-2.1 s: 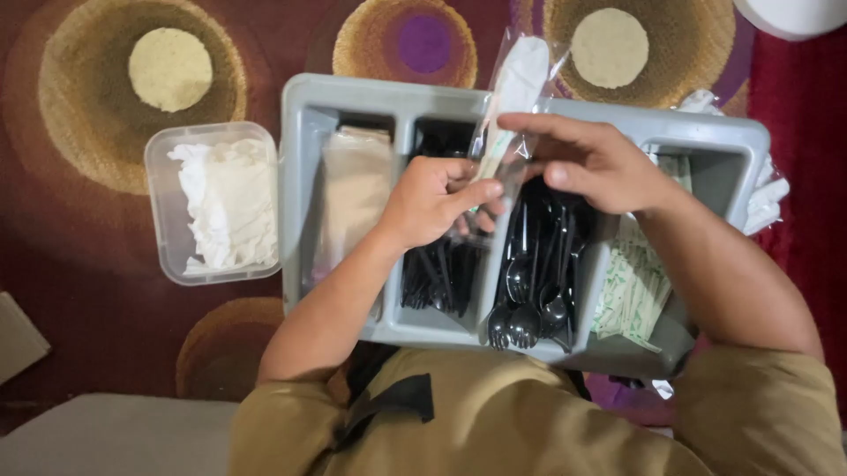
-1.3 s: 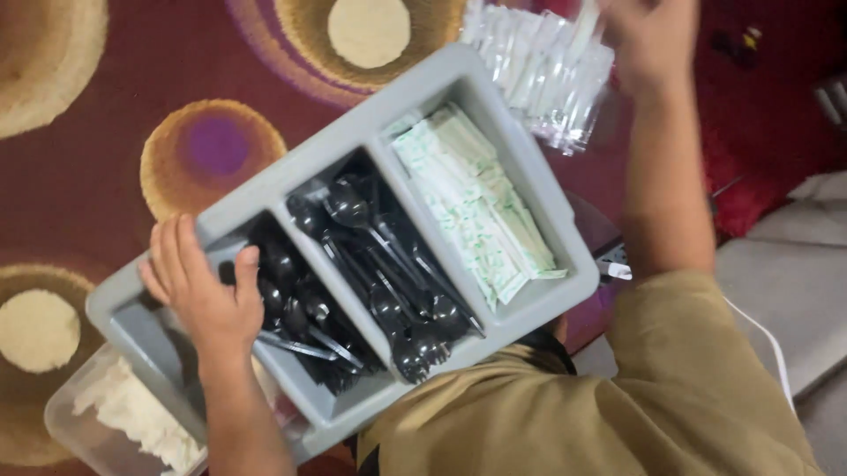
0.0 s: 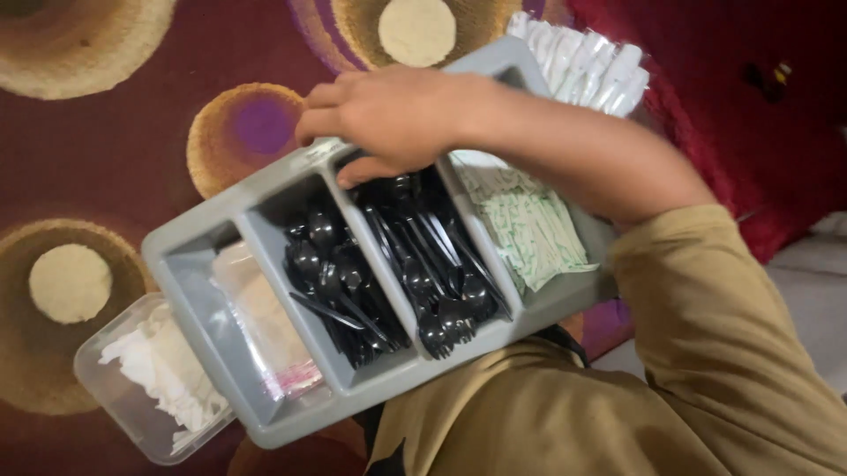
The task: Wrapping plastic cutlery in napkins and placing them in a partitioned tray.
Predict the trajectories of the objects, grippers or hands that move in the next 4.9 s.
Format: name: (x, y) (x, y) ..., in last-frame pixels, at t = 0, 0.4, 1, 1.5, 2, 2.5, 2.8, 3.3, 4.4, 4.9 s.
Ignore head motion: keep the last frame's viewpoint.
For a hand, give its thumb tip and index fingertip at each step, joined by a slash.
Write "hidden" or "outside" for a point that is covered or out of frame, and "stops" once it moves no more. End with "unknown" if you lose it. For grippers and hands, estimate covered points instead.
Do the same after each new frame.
white paper napkin: hidden hidden hidden hidden (177, 351) (155, 364) (99, 410) (301, 210) (322, 202) (329, 191)
right hand: (343, 186)/(305, 140) (320, 191)/(299, 147) (325, 190)/(299, 143) (341, 163)/(315, 126) (345, 157)/(317, 119) (342, 159)/(317, 119) (340, 166)/(316, 123) (336, 171)/(292, 143) (333, 142)/(332, 131) (334, 82)/(339, 80)

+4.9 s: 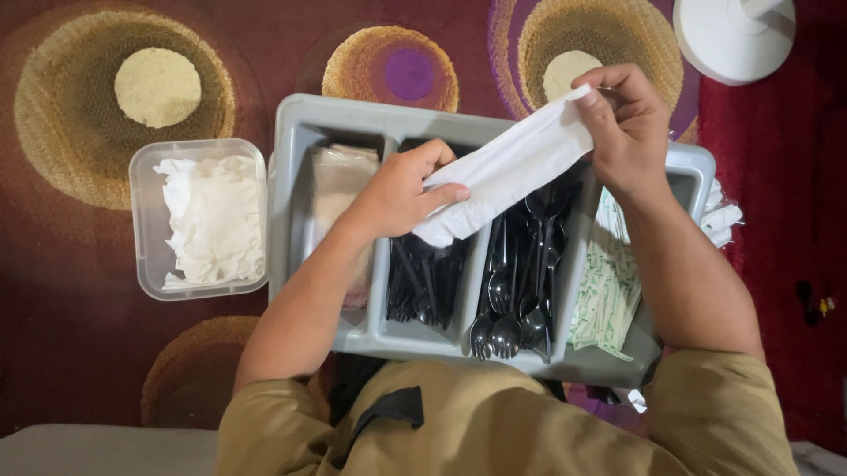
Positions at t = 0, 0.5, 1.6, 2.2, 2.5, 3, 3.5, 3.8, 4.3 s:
white paper napkin: (506, 167) (517, 193) (461, 194) (472, 180) (514, 152) (553, 141) (540, 141) (527, 151) (516, 164)
black plastic spork: hidden hidden hidden hidden hidden hidden (446, 222) (483, 210) (510, 197)
left hand: (464, 192)/(446, 182) (489, 214)/(475, 140) (454, 145)/(456, 136) (458, 145)/(459, 149) (446, 147)/(443, 142) (460, 231)/(447, 222) (466, 187)/(466, 187) (491, 170)/(492, 153) (495, 167)/(474, 114)
right hand: (581, 88)/(582, 88) (559, 119)/(556, 117) (513, 214)/(485, 142) (484, 186)/(474, 145) (524, 142)/(538, 106) (550, 119)/(571, 100) (559, 111)/(551, 97) (570, 136)/(551, 127) (516, 161)/(528, 119)

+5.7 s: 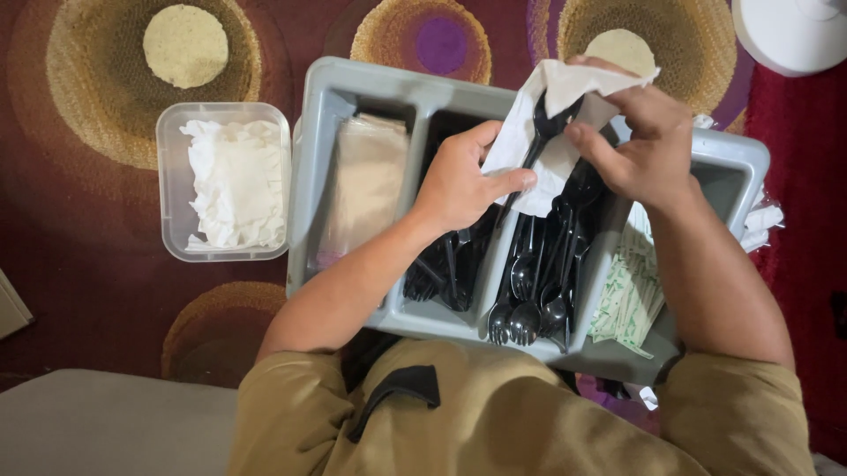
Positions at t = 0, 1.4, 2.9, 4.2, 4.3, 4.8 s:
white paper napkin: (551, 132) (532, 108) (539, 118) (514, 137) (520, 138) (515, 147)
black plastic spork: (532, 156) (517, 147) (525, 154) (509, 172) (507, 175) (508, 180)
left hand: (531, 180)/(527, 150) (525, 158)/(507, 117) (532, 168)/(502, 102) (488, 120)/(478, 109) (499, 128)/(491, 115) (501, 126)/(492, 107)
right hand: (570, 122)/(579, 83) (568, 184)/(570, 130) (532, 148)/(547, 122) (502, 174)/(503, 154) (500, 176)/(501, 156) (500, 184)/(501, 167)

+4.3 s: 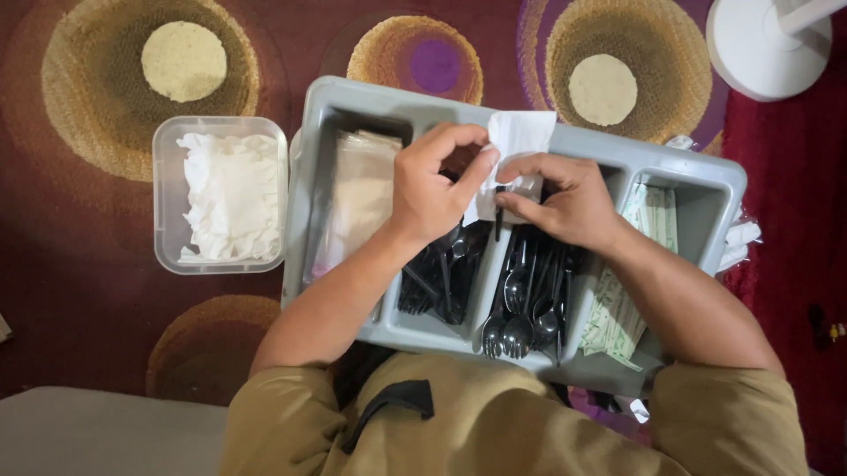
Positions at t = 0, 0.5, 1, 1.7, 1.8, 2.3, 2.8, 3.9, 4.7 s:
white paper napkin: (512, 159) (507, 167) (493, 170) (489, 176) (488, 177) (487, 182) (496, 187) (536, 135) (549, 117)
left hand: (492, 149)/(485, 137) (495, 147)/(486, 129) (480, 142)/(460, 106) (496, 149)/(475, 120) (489, 143)/(471, 123) (484, 136)/(476, 125) (492, 148)/(489, 121) (510, 173)/(518, 161) (515, 166)/(516, 163)
right hand: (494, 194)/(494, 175) (493, 201)/(494, 186) (501, 196)/(523, 132) (496, 195)/(532, 112) (494, 198)/(526, 115) (492, 202)/(525, 127) (495, 212)/(499, 137) (532, 164)/(554, 89) (535, 153)/(574, 77)

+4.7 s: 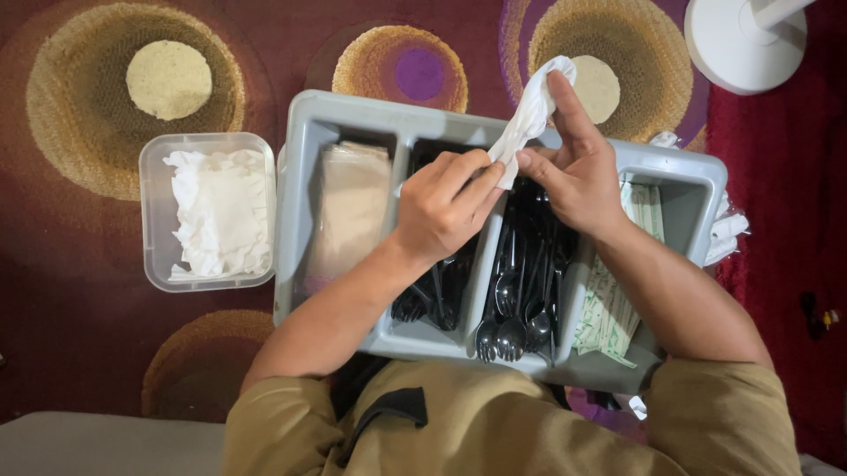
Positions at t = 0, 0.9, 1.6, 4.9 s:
white paper napkin: (529, 119) (537, 113) (547, 111) hidden
left hand: (498, 170)/(499, 166) (492, 163)/(488, 181) (491, 163)/(502, 175) (608, 168)/(602, 166)
right hand: (519, 156)/(553, 79) (515, 156)/(571, 73) (519, 156)/(583, 70) unknown

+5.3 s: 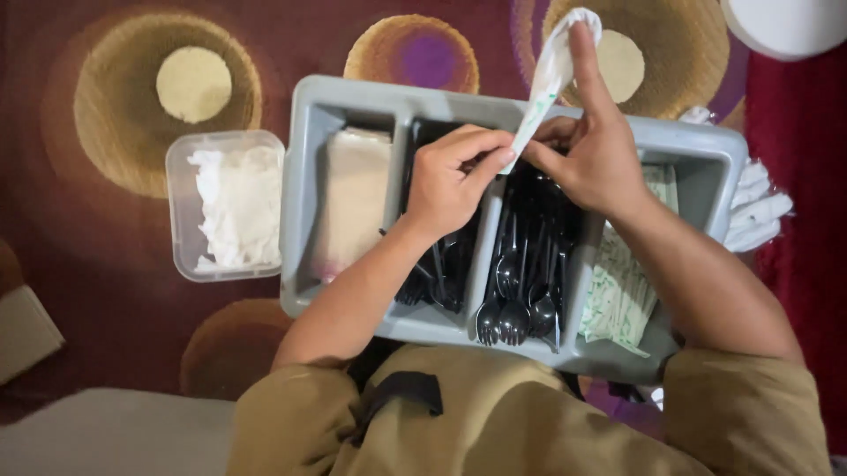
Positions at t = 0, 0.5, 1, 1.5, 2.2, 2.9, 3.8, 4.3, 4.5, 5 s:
white paper napkin: (551, 73) (536, 80) (580, 54) (585, 47) (583, 70) (579, 59) (570, 66) (565, 78) (548, 83) (556, 75)
green-printed white toothpick packet: (529, 124) (519, 117) (550, 116) (559, 101) (560, 113) (553, 115) (545, 123) (545, 139) (533, 142) (541, 135)
clear plastic sleeve: hidden hidden hidden (369, 203) (365, 204) (365, 208) (333, 200) (470, 141) (463, 150) (340, 193)
left hand: (509, 148)/(514, 139) (500, 149)/(502, 139) (466, 147)/(457, 164) (361, 168)/(375, 152) (355, 176)/(363, 157) (373, 181)/(358, 149) (341, 135)/(346, 119) (485, 86)/(469, 30) (484, 94)/(464, 51) (333, 131)/(312, 91)
right hand: (518, 140)/(585, 26) (514, 149)/(566, 45) (555, 108)/(609, 19) (559, 97)/(620, 12) (566, 107)/(606, 35) (553, 108)/(614, 21) (545, 122)/(599, 28) (546, 140)/(592, 31) (536, 142)/(569, 41) (545, 137)/(579, 34)

